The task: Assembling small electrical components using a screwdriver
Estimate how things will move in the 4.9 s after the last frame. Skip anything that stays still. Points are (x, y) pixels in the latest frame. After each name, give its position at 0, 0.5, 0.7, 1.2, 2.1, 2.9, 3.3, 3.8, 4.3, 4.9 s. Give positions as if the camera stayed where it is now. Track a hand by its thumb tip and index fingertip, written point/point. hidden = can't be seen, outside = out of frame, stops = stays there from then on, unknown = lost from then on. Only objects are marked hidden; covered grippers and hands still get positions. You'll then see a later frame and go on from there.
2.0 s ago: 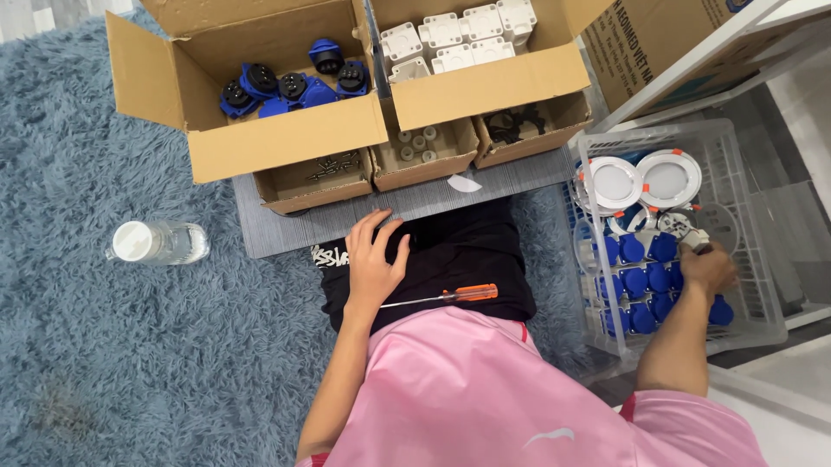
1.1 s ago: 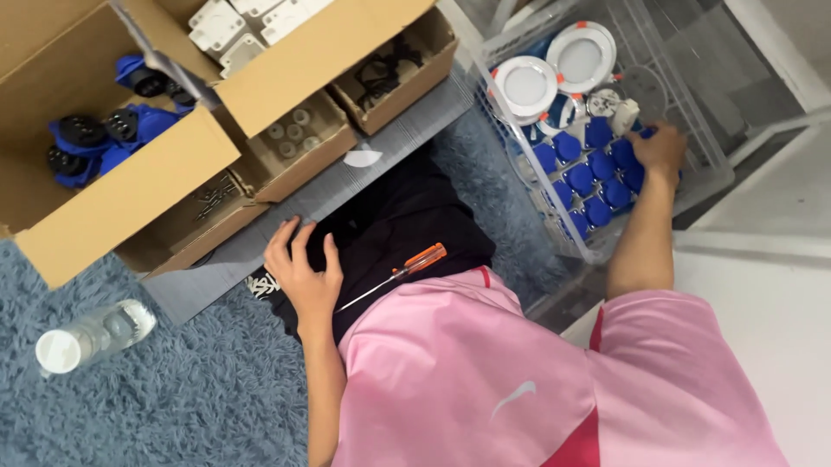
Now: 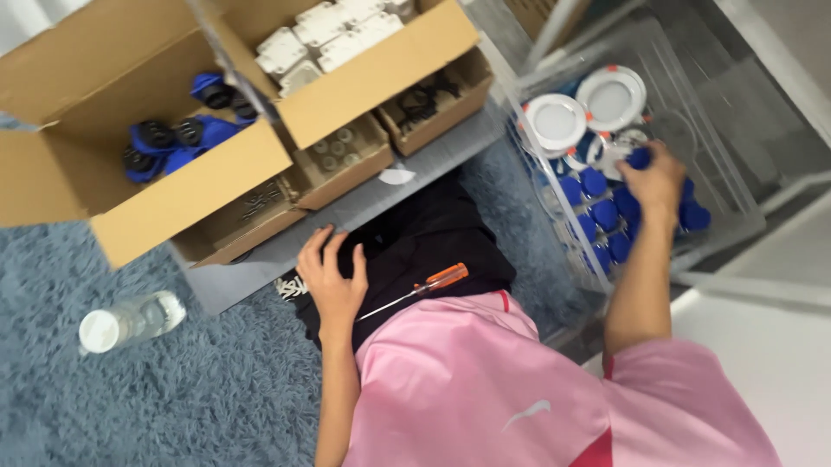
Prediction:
white socket box with blue lid: (628, 161) (466, 174) (372, 227) (350, 227) stops
small round white cap: hidden hidden (357, 229) (332, 232) (332, 232) (327, 235) (328, 234) (328, 233) (324, 235) (293, 241)
left hand: (358, 244)/(346, 235) (352, 248)/(341, 230) (347, 244)/(334, 219) (335, 235)/(332, 219) (339, 234)/(331, 221) (333, 235)/(330, 221) (349, 232)/(324, 227) (347, 230)/(319, 235) (337, 235)/(323, 228) (295, 246)/(288, 233)
right hand: (619, 160)/(644, 143) (466, 200)/(481, 152) (380, 248)/(368, 211) (356, 247)/(338, 215) stops

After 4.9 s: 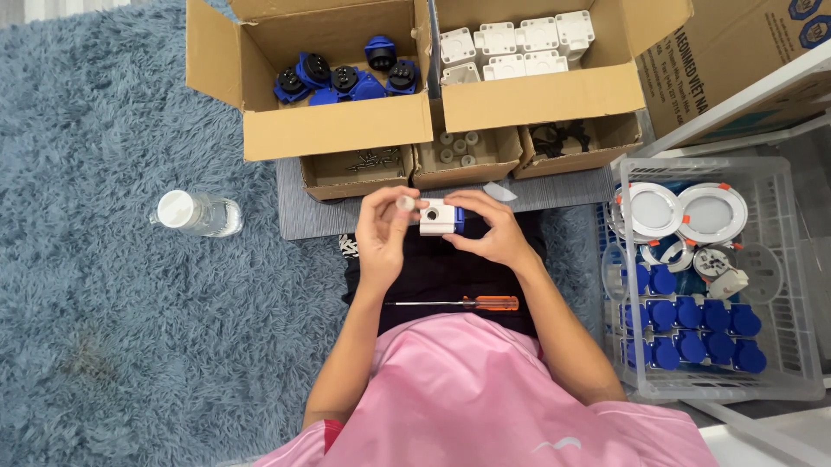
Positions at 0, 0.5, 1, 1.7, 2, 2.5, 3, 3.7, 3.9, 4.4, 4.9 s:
orange-handled screwdriver: (467, 302) (467, 302) (467, 302) (467, 302) (467, 302) (467, 302) (467, 302) (464, 301) (465, 301) (528, 257) (547, 234)
small round white cap: (405, 204) (412, 211) (413, 215) (411, 215) (403, 224) (411, 206) hidden hidden hidden hidden hidden
left hand: (405, 208)/(404, 195) (408, 214)/(405, 207) (411, 218)/(407, 217) (418, 222)/(402, 218) (390, 213)/(418, 211) (439, 208)/(416, 203) (446, 174)/(452, 167) (455, 223)/(446, 200) (454, 225)/(442, 202) stops
right hand: (444, 236)/(445, 201) (443, 236)/(446, 202) (444, 236)/(446, 202) (444, 236)/(447, 202) (444, 236)/(446, 201) (443, 236)/(445, 201) (444, 235)/(446, 201) (481, 304)/(477, 284) (482, 311)/(479, 296) (553, 261)/(553, 247) (583, 237)/(584, 230)

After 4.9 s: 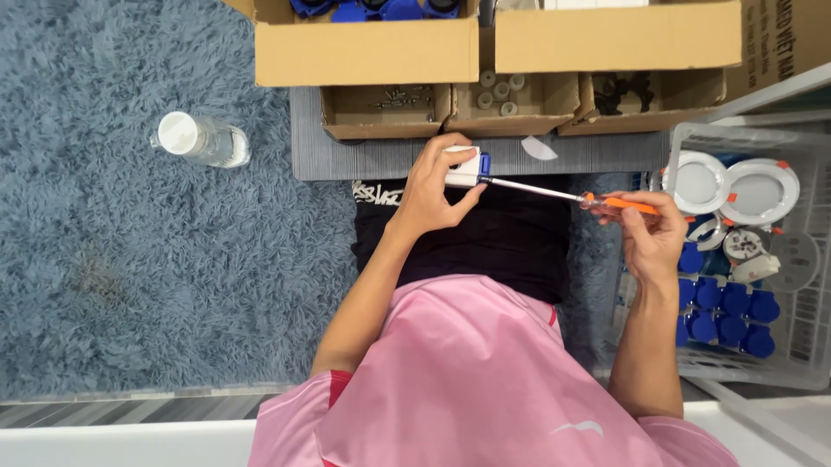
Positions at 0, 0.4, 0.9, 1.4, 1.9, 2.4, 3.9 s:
right hand: (627, 207)/(628, 200) (627, 206)/(627, 199) (617, 204)/(614, 199) (606, 216)/(620, 200) (613, 203)/(618, 194) (617, 190)/(607, 197) (618, 194)/(615, 192)

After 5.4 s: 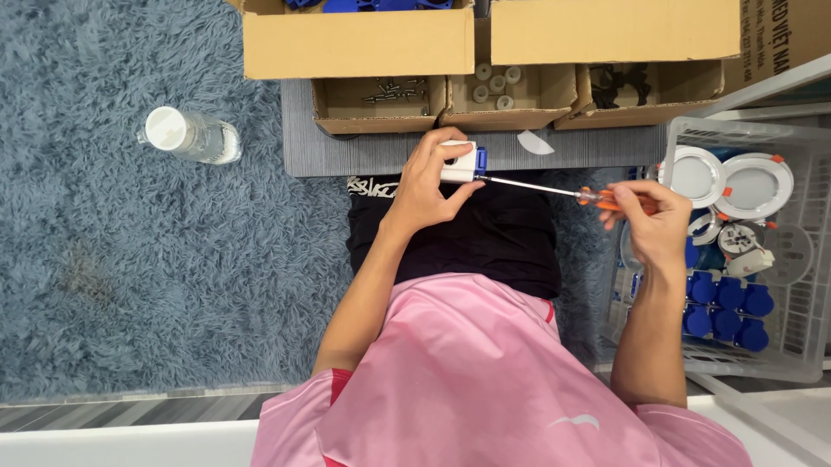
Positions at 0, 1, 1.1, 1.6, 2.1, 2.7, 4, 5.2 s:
orange-handled screwdriver: (586, 196) (589, 191) (588, 191) (589, 195) (588, 196) (601, 199) (612, 189) (596, 188)
left hand: (482, 181)/(467, 150) (482, 182)/(467, 149) (482, 182)/(467, 149) (481, 181)/(466, 149) (482, 182)/(468, 149) (486, 178)/(487, 172) (419, 110)/(416, 103) (459, 180)/(463, 156)
right hand: (617, 187)/(610, 187) (613, 204)/(624, 191) (607, 209)/(622, 187) (605, 213)/(619, 191) (605, 215)/(621, 200) (622, 219)/(644, 212) (639, 203)/(656, 192) (642, 192)/(644, 186)

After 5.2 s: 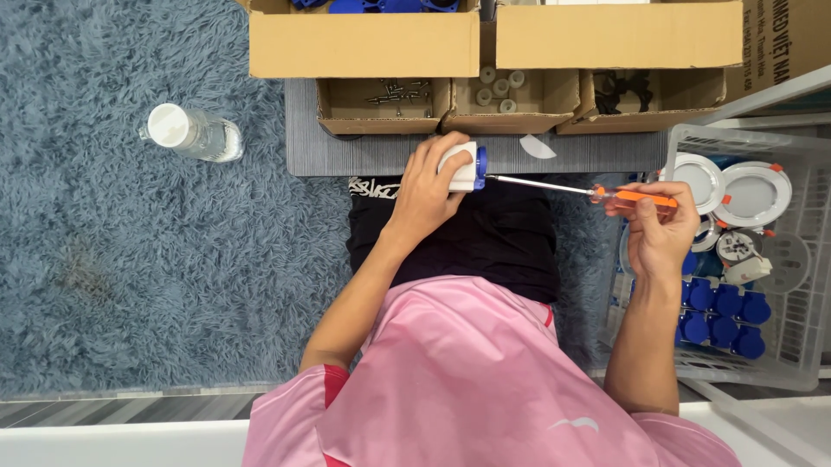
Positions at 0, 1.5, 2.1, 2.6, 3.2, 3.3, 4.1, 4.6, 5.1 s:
orange-handled screwdriver: (597, 193) (584, 195) stops
left hand: (461, 182)/(467, 158) (486, 187)/(467, 158) stops
right hand: (643, 198)/(646, 192) (626, 183)/(617, 205) (607, 210)/(620, 195) (612, 194)/(614, 186) (622, 182)/(605, 187) (615, 189)/(610, 185) (607, 195)/(609, 188) (618, 187)/(606, 184) (616, 196)/(607, 187)

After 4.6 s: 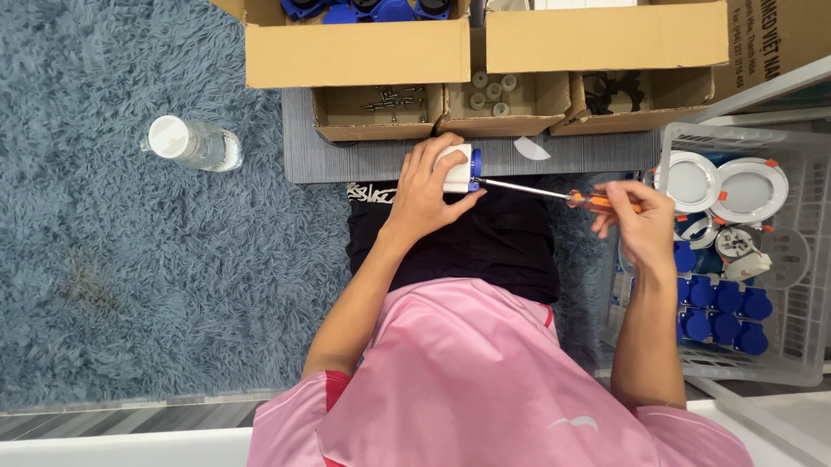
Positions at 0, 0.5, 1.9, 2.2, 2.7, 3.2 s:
orange-handled screwdriver: (575, 198) (577, 195) (580, 195) (580, 193) (589, 195) (597, 196)
left hand: (482, 191)/(466, 159) (483, 190)/(463, 159) (470, 186)/(462, 153) (471, 184)/(462, 153) (479, 175)/(479, 162) (479, 178)/(482, 172)
right hand: (613, 186)/(601, 183) (611, 195)/(602, 186) (613, 189)/(607, 188) (609, 201)/(611, 193) (614, 209)/(622, 199) (625, 211)/(634, 202)

